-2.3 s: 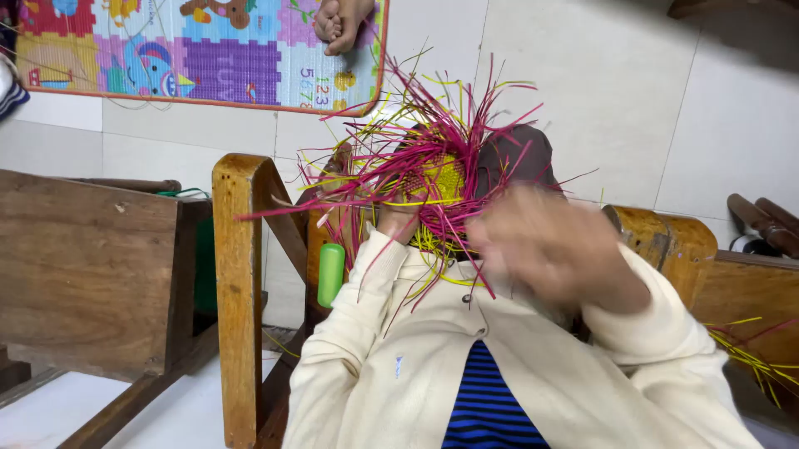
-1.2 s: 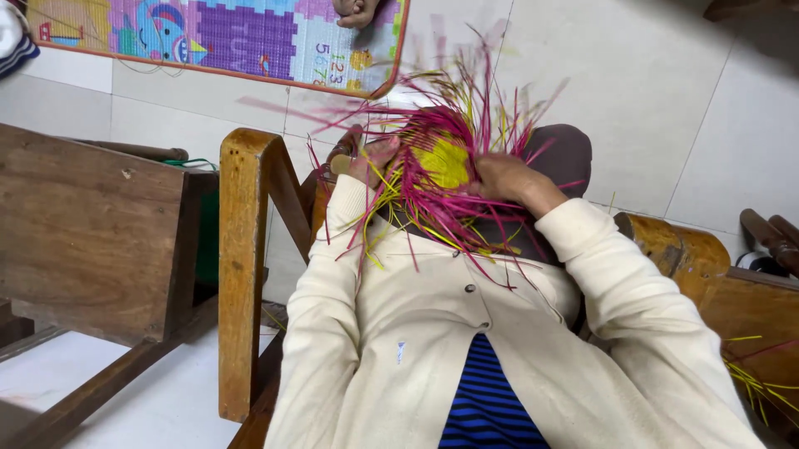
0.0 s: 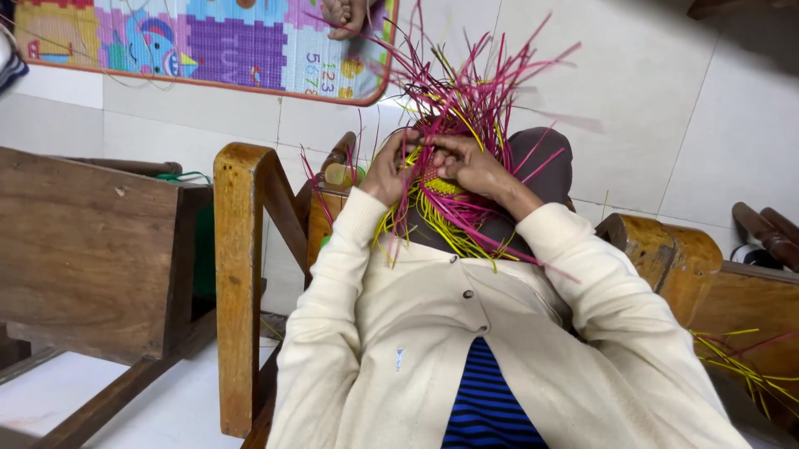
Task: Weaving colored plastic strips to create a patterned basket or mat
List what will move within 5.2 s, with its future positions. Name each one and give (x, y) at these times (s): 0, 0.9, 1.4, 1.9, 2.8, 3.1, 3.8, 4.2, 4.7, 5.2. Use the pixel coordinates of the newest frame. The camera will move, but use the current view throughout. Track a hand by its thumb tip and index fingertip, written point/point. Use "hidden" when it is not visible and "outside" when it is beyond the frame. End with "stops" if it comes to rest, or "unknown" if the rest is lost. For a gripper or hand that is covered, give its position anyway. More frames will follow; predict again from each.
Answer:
left hand: (420, 171)/(421, 139) (416, 173)/(422, 155) (360, 206)/(369, 195) (401, 180)/(403, 162) (375, 192)/(382, 194) (402, 179)/(411, 179) (398, 183)/(409, 177) (408, 180)/(411, 189) (418, 189)/(423, 181) (428, 181)/(436, 182)
right hand: (435, 174)/(423, 143) (436, 172)/(420, 139) (427, 185)/(421, 158) (426, 181)/(423, 162) (433, 181)/(425, 155) (428, 186)/(430, 165) (438, 183)/(436, 174) (424, 187)/(429, 185) (438, 191)/(441, 186) (429, 168)/(428, 176)

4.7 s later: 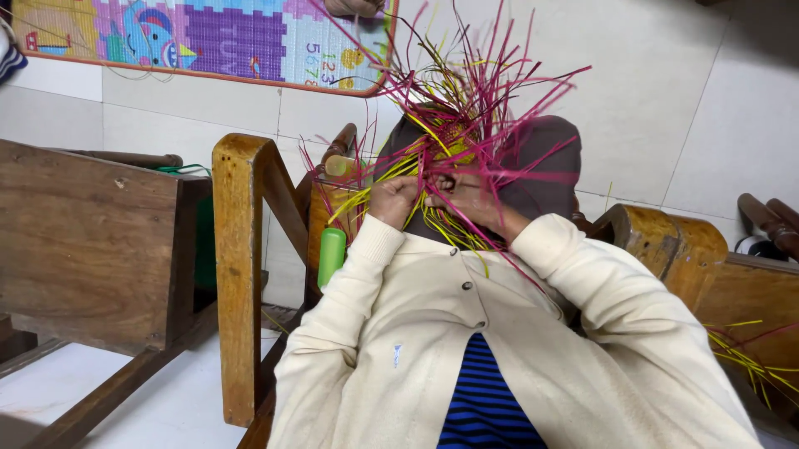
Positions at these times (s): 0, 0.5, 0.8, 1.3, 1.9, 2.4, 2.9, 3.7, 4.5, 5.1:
pink and yellow partly woven basket: (449, 152) (455, 155) (450, 160) (456, 158) (464, 155) (467, 156) (464, 163) (460, 157) stops
left hand: (418, 186)/(423, 178) (427, 178)/(434, 179) (423, 181)/(432, 184) (434, 183)/(438, 177) (442, 180)/(436, 174) (445, 179)/(453, 171) (444, 179)/(431, 178) (430, 175)/(438, 182) (428, 180)/(435, 176) (440, 178)/(444, 172)
right hand: (437, 188)/(440, 183) (428, 165)/(427, 173) (416, 140)/(421, 143) (464, 204)/(447, 201) (451, 183)/(441, 175) (444, 188)/(433, 174) (406, 277)/(400, 273) (439, 164)/(436, 161) (441, 165)/(438, 163) (442, 173)/(441, 171)

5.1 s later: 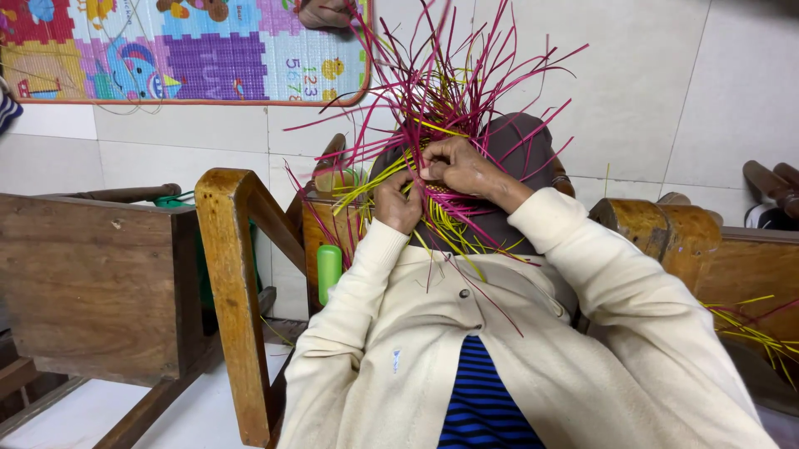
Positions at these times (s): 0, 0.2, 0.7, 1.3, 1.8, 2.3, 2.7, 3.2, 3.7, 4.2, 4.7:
right hand: (422, 176)/(420, 174) (430, 201)/(434, 202) (431, 171)/(420, 171) (431, 175)/(419, 175) (402, 283)/(386, 278) (426, 176)/(413, 162) (415, 182)/(410, 177) (417, 159)/(414, 163) (424, 188)/(423, 185) (409, 149)/(407, 147) (425, 184)/(423, 187)

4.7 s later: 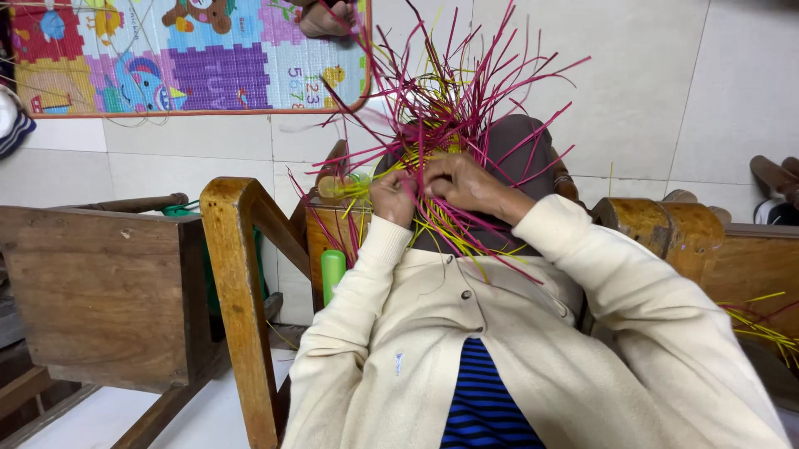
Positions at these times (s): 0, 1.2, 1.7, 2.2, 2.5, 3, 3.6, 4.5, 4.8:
right hand: (425, 188)/(422, 191) (404, 277)/(399, 246) (419, 250)/(403, 248) (425, 171)/(404, 158) (408, 177)/(410, 175) (417, 185)/(414, 187) (417, 170)/(418, 173) (423, 165)/(417, 166) (435, 207)/(430, 211)

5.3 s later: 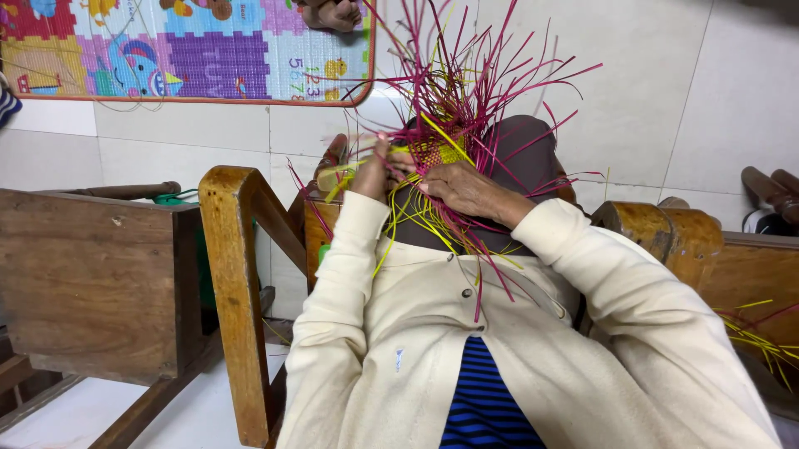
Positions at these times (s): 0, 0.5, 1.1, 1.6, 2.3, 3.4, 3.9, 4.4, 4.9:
left hand: (381, 135)/(413, 159) (390, 190)/(389, 183) (404, 172)/(407, 174) (401, 166)/(406, 172) (413, 171)/(415, 170) (406, 169)/(405, 166) (403, 169)/(403, 178) (399, 167)/(404, 171) (410, 171)/(415, 173)
right hand: (424, 184)/(423, 191) (430, 192)/(435, 190) (421, 181)/(416, 181) (419, 180)/(415, 162) (420, 163)/(413, 163) (420, 178)/(416, 163) (412, 177)/(413, 168) (413, 182)/(402, 186) (437, 204)/(426, 210)

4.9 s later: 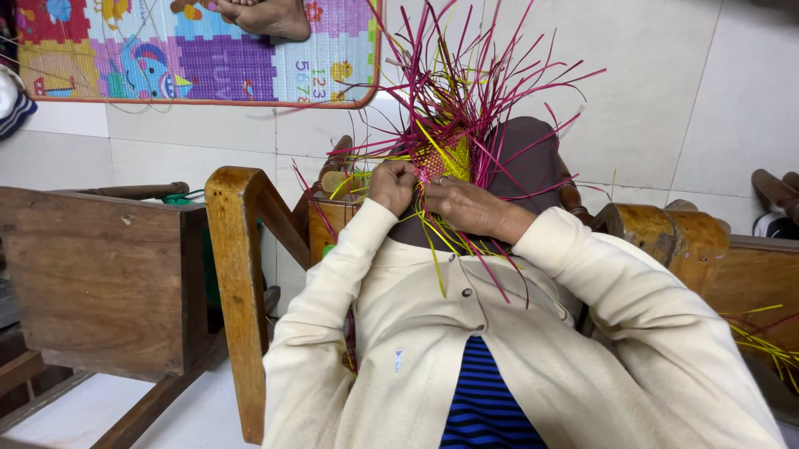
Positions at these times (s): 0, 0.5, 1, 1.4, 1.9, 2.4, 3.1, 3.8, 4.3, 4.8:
left hand: (414, 173)/(419, 175) (424, 174)/(428, 171) (426, 171)/(423, 165) (426, 167)/(425, 160) (406, 174)/(408, 173) (395, 176)/(401, 181) (402, 191)/(410, 195) (406, 190)/(409, 195) (404, 193)/(412, 193) (407, 189)/(412, 181)
right hand: (440, 206)/(429, 212) (436, 206)/(433, 208) (438, 170)/(427, 160) (431, 167)/(426, 157) (375, 234)/(379, 237) (412, 218)/(405, 207) (421, 185)/(416, 185) (412, 176)/(402, 177) (417, 185)/(411, 192) (415, 181)/(410, 178)

